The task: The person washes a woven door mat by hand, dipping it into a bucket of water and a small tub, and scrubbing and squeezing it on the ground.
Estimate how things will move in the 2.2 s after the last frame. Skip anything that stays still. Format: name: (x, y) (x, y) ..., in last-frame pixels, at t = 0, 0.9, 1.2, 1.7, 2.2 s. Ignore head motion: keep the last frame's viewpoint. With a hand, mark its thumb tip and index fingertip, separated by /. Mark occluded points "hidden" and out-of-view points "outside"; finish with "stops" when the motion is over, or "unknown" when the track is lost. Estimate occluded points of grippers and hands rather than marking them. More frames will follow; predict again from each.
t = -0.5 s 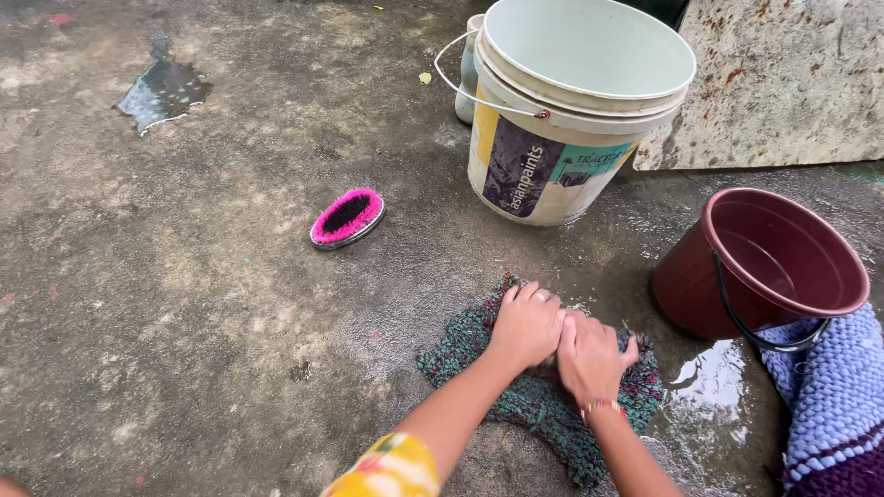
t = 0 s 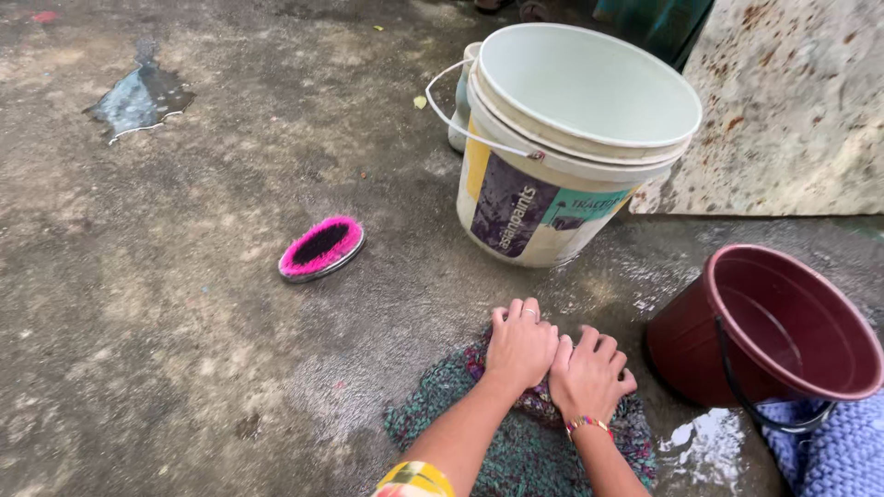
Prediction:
left hand: (556, 332)/(542, 332) (562, 310)/(546, 302) (546, 358)/(537, 343) (553, 336)/(537, 335) (549, 394)/(548, 379)
right hand: (568, 337)/(582, 328) (570, 316)/(587, 304) (554, 363)/(553, 350) (563, 340)/(567, 337) (556, 393)/(557, 383)

